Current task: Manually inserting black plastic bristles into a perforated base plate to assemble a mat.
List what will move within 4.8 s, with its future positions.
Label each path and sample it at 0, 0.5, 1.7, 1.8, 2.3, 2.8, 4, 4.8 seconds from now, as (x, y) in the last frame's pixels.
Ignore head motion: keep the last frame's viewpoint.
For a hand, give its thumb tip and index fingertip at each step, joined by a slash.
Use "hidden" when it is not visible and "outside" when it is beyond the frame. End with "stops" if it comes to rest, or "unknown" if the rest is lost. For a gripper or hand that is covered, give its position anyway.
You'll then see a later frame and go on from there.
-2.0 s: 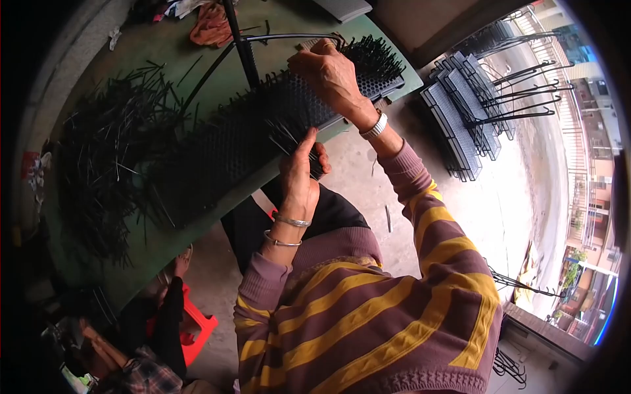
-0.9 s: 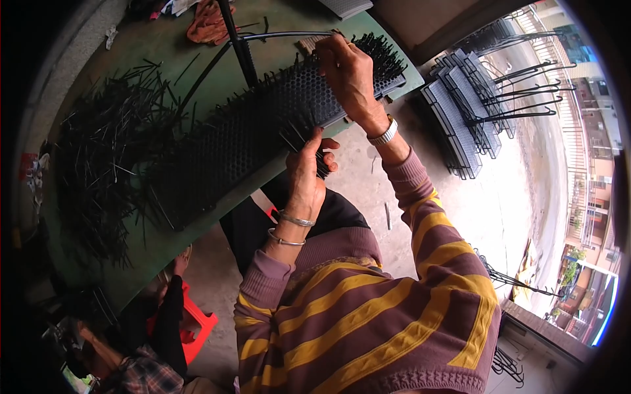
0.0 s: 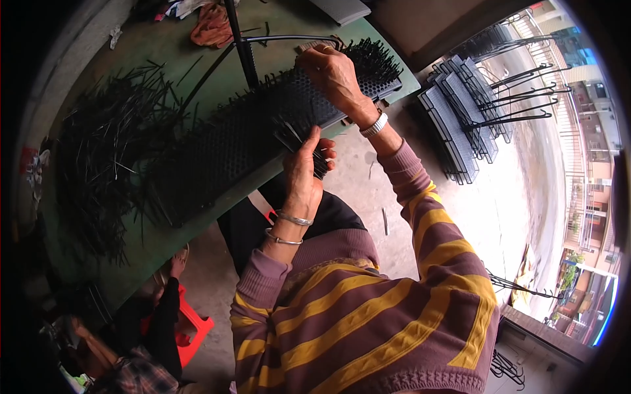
right hand: (304, 65)/(304, 62) (321, 74)/(314, 65) (307, 67)/(310, 61) (309, 70)/(310, 66) (312, 76)/(309, 66) (330, 107)/(325, 105) (326, 60)/(325, 56) (327, 102)/(324, 108)

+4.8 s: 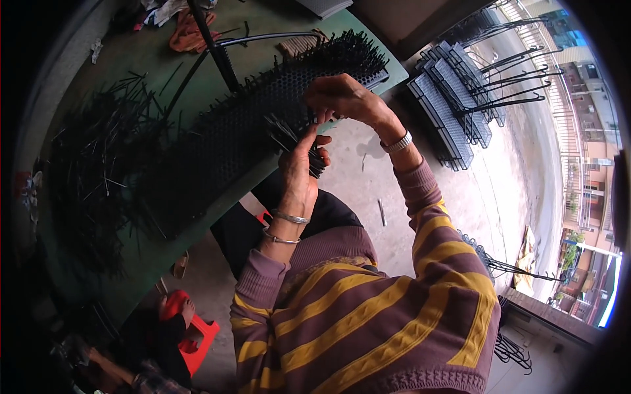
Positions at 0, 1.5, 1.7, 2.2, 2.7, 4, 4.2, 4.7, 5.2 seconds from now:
right hand: (311, 100)/(308, 105) (305, 33)/(304, 32) (303, 36)/(298, 33) (303, 38)/(297, 38) stops

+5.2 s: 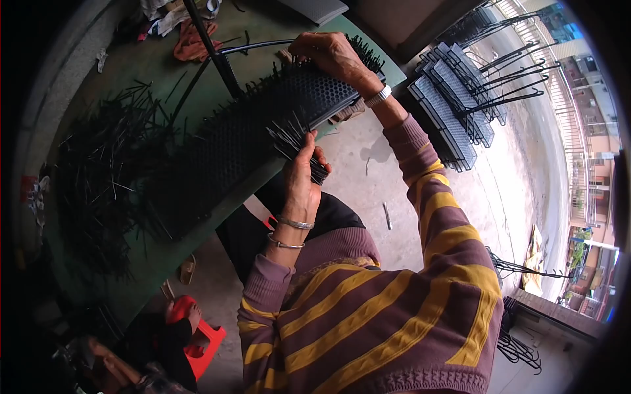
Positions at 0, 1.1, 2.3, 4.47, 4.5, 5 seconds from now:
bundle of black plastic bristles: (302, 155) (298, 153) (305, 153) (304, 142) stops
left hand: (307, 133)/(316, 131) (307, 133)/(314, 132) (314, 132)/(320, 132) (318, 127)/(325, 128) stops
right hand: (299, 48)/(293, 47) (310, 68)/(308, 56) (311, 54)/(310, 53) (316, 109)/(316, 108) (316, 109)/(318, 109) (319, 115)/(319, 114)

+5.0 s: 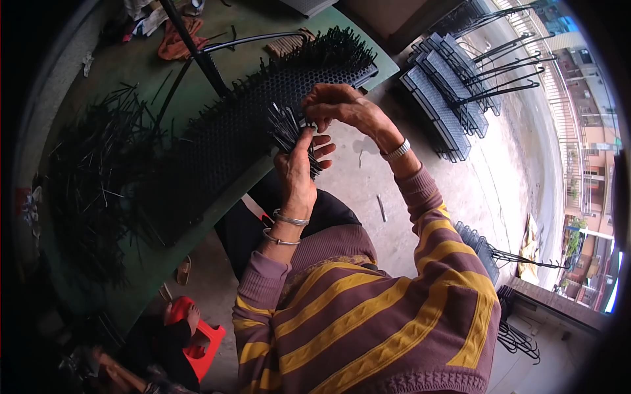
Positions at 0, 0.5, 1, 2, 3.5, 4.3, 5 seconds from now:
right hand: (309, 112)/(309, 111) (342, 53)/(343, 50) (330, 52)/(332, 51) (322, 47)/(322, 47) (317, 103)/(317, 106) (348, 50)/(346, 50) (333, 50)/(331, 50)

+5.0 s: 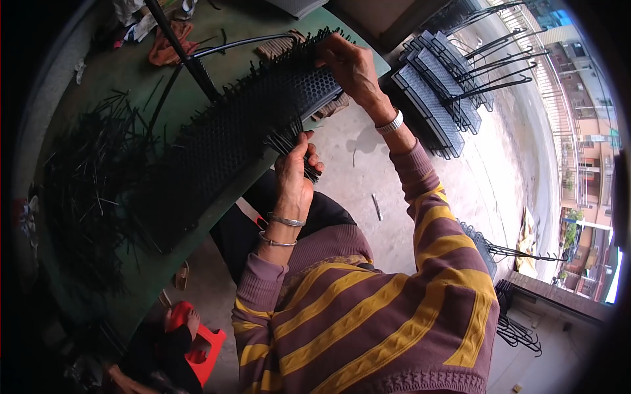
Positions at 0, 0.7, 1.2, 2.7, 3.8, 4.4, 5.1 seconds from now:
bundle of black plastic bristles: (295, 151) (296, 148) (296, 148) (294, 154) (295, 150) (292, 148) (310, 149)
left hand: (303, 131)/(310, 132) (305, 129)/(311, 130) (306, 129)/(311, 131) (301, 130)/(306, 129) (306, 131)/(312, 130) (302, 128)/(310, 136) (325, 140)/(332, 143)
right hand: (324, 51)/(321, 51) (319, 57)/(318, 53) (323, 64)/(315, 54) (344, 51)/(342, 50) (325, 54)/(323, 51) (324, 59)/(326, 57) (330, 96)/(326, 104)

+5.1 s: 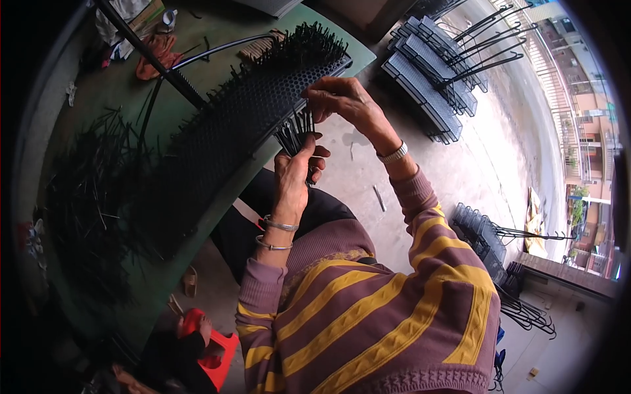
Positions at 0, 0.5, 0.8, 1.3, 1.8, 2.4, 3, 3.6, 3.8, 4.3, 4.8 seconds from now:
bundle of black plastic bristles: (299, 146) (282, 147) (280, 150) (281, 146) (284, 146) (290, 146) (282, 146) (284, 148) (285, 149) (290, 146) (290, 144)
single black plastic bristle: hidden hidden hidden hidden hidden (304, 118) (327, 84) hidden hidden hidden hidden
left hand: (312, 135)/(320, 138) (295, 130)/(305, 135) (284, 130)/(293, 128) (286, 130)/(294, 126) (290, 128)/(299, 128) (305, 132)/(311, 131) (291, 124)/(300, 122) (288, 130)/(296, 128) (290, 129)/(298, 128) (297, 130)/(304, 129) (298, 130)/(305, 129)
right hand: (312, 91)/(310, 99) (327, 79)/(325, 84) (348, 43)/(346, 44) (334, 49)/(331, 48) (325, 49)/(324, 43) (305, 99)/(300, 98) (343, 59)/(339, 58) (335, 40)/(332, 40) (331, 39)/(329, 40) (327, 43)/(320, 42) (326, 44)/(318, 41)

